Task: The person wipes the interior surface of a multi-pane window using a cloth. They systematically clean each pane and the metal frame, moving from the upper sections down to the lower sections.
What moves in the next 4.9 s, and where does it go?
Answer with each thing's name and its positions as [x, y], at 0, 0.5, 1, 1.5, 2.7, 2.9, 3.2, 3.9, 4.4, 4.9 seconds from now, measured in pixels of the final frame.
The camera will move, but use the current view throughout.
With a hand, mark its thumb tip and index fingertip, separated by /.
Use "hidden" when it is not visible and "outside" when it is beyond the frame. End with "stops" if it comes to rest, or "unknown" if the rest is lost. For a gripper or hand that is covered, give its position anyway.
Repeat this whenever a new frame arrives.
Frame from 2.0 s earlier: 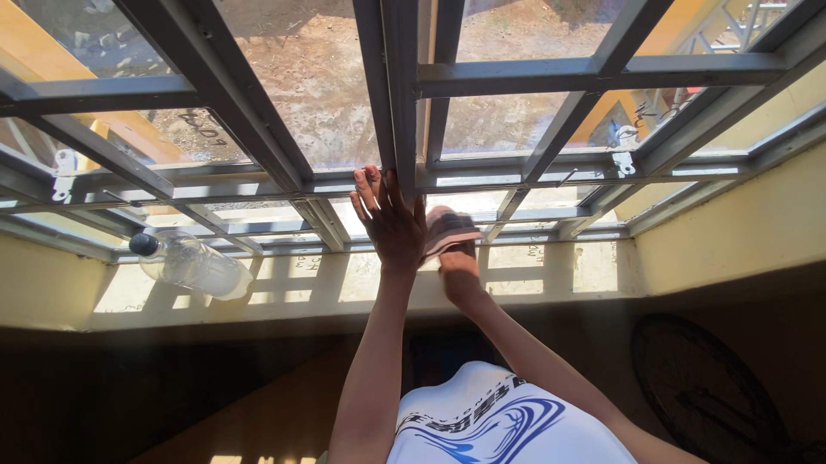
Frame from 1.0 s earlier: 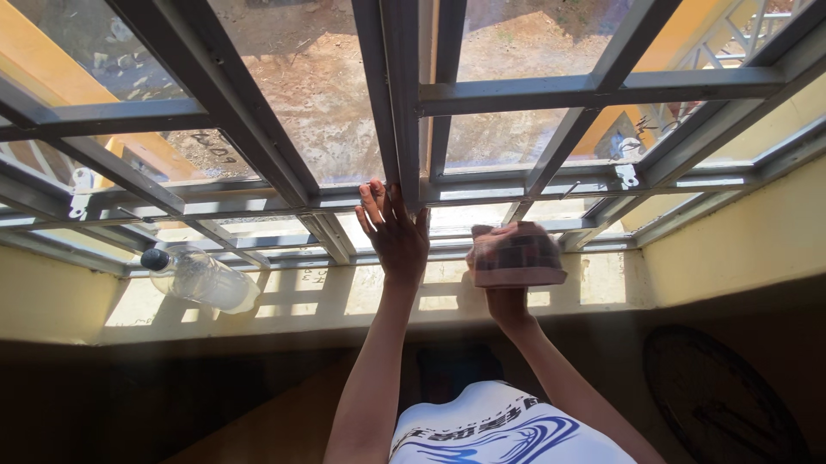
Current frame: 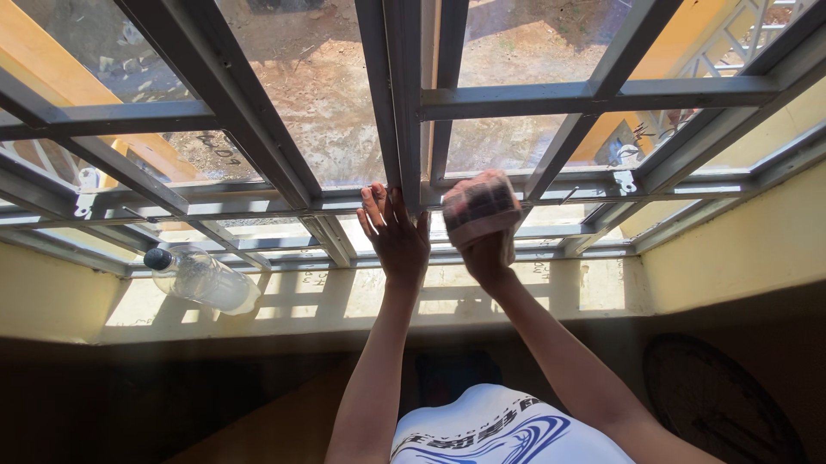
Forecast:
pink checkered cloth: [481, 210] [503, 210] [479, 210] [537, 257] [532, 225] [524, 226] [516, 235] [522, 228] [516, 236] [539, 231]
right hand: [451, 213]/[459, 194] [481, 218]/[487, 194] [452, 229]/[460, 204] [540, 249]/[543, 234] [512, 230]/[517, 220] [506, 233]/[528, 214] [491, 240]/[502, 222] [506, 229]/[511, 217] [504, 244]/[513, 225] [557, 219]/[557, 215]

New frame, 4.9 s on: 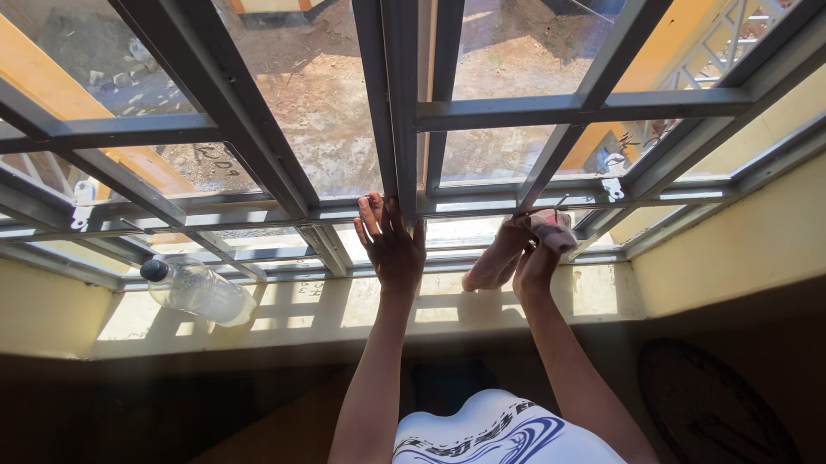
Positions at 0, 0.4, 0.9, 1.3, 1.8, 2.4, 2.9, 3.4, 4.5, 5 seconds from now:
pink checkered cloth: [529, 237] [577, 233] [514, 239] [589, 229] [568, 237] [558, 237] [570, 237] [540, 241] [519, 263] [471, 253]
left hand: [420, 218]/[388, 197] [422, 219]/[390, 197] [420, 218]/[388, 197] [422, 218]/[391, 196] [423, 218]/[391, 196] [423, 217]/[391, 195] [423, 217]/[392, 194] [424, 217]/[391, 195] [424, 215]/[391, 192] [496, 293]/[490, 282]
right hand: [546, 226]/[546, 222] [614, 205]/[611, 208] [555, 213]/[544, 217] [617, 212]/[611, 214] [606, 214]/[602, 211] [594, 217]/[587, 213] [587, 224]/[584, 219] [516, 257]/[523, 259] [520, 274]/[517, 266] [491, 265]/[486, 251]

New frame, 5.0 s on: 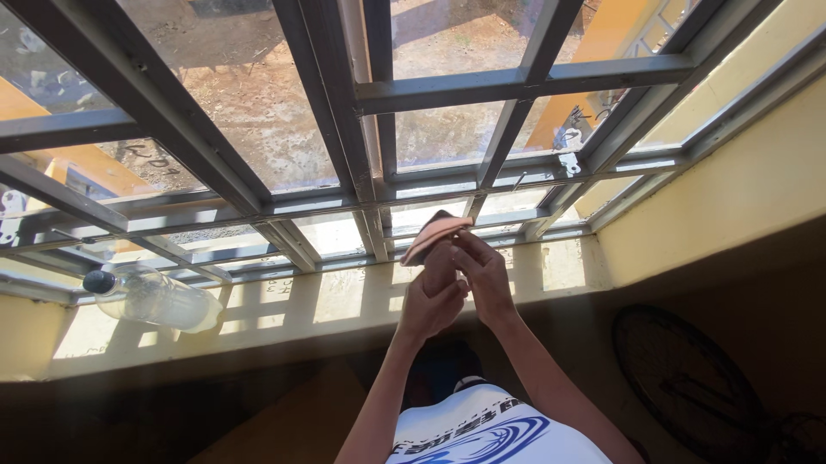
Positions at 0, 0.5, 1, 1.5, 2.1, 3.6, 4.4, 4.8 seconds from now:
pink checkered cloth: [436, 241] [414, 242] [419, 250] [454, 267] [434, 279] [437, 252] [436, 254] [520, 234]
left hand: [462, 280]/[458, 268] [433, 261]/[439, 260] [436, 268]/[435, 270] [366, 250]/[360, 249] [398, 258]/[413, 264] [390, 268]/[403, 235] [393, 270]/[407, 236] [395, 264]/[408, 228]
right hand: [457, 252]/[452, 237] [445, 261]/[440, 254] [445, 261]/[439, 265] [495, 245]/[479, 247] [464, 258]/[467, 262] [450, 250]/[431, 248] [461, 242]/[458, 237] [529, 218]/[538, 213]

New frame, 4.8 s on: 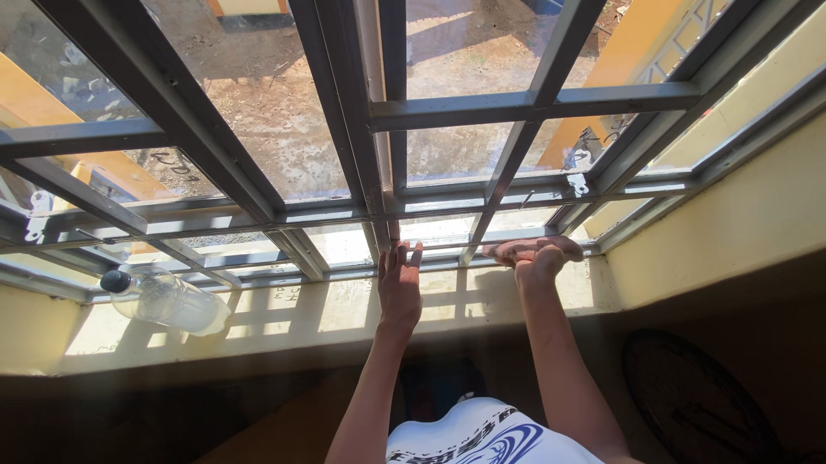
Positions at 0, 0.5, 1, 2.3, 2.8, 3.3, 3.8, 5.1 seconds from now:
pink checkered cloth: [529, 250] [500, 257] [496, 262] [591, 255] [690, 191] [566, 251] [467, 267] [531, 228]
left hand: [404, 277]/[418, 242] [407, 281]/[421, 243] [407, 282]/[421, 242] [444, 279]/[447, 242] [443, 282]/[452, 244] [449, 279]/[453, 245] [412, 255]/[469, 246] [400, 208]/[350, 188]
right hand: [538, 234]/[548, 229] [485, 260]/[508, 245] [484, 265]/[500, 247] [590, 258]/[612, 234] [665, 213]/[678, 185] [575, 251]/[588, 226] [453, 307]/[443, 282] [521, 228]/[557, 217]

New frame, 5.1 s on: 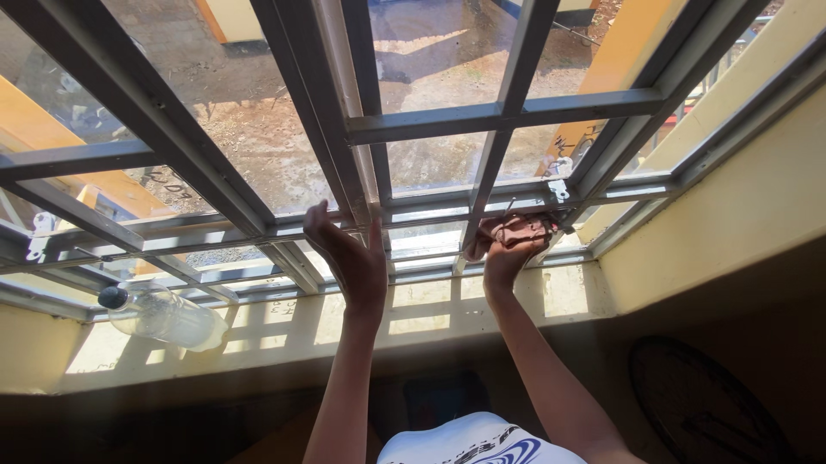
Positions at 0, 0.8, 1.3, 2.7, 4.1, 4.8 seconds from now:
pink checkered cloth: [514, 233] [446, 238] [421, 247] [444, 242] [433, 243] [416, 214]
left hand: [377, 216]/[326, 197] [368, 215]/[345, 211] stops
right hand: [504, 234]/[537, 222] [436, 256]/[461, 229] [399, 272]/[418, 248] [436, 266]/[431, 240] [435, 255]/[430, 240] [409, 229]/[385, 215]

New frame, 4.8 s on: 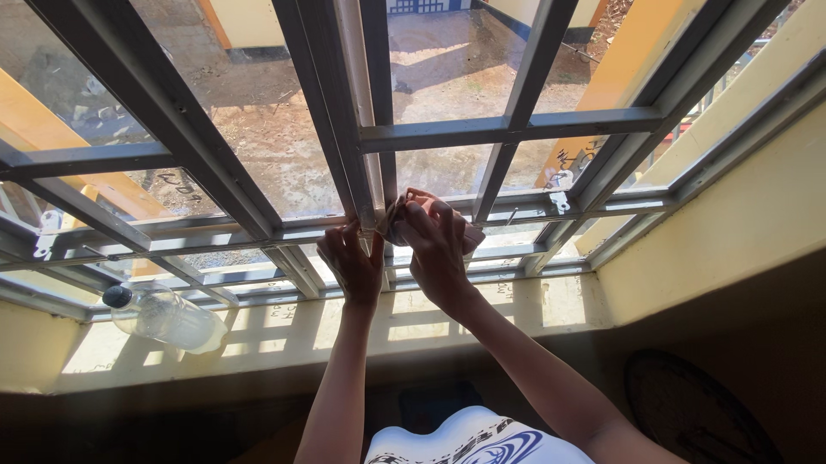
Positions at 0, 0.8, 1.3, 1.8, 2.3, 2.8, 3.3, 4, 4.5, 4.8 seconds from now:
pink checkered cloth: [426, 222] [440, 268] [437, 273] [463, 253] [416, 130] [448, 131] [720, 106] [595, 111] [699, 108] outside
left hand: [381, 229]/[358, 221] [401, 256]/[381, 243] [407, 250]/[413, 239] [407, 224]/[402, 206] [376, 145]/[330, 116] [385, 152]/[384, 120] [456, 144]/[445, 110] [463, 143]/[455, 118] [453, 142]/[450, 123] [447, 139]/[444, 123]
right hand: [418, 236]/[396, 222] [455, 246]/[441, 228] [457, 253]/[443, 245] [495, 250]/[499, 217] [396, 170]/[369, 129] [427, 160]/[419, 123] [670, 105]/[736, 72] [554, 132]/[558, 121] [686, 121]/[677, 120] [758, 4]/outside

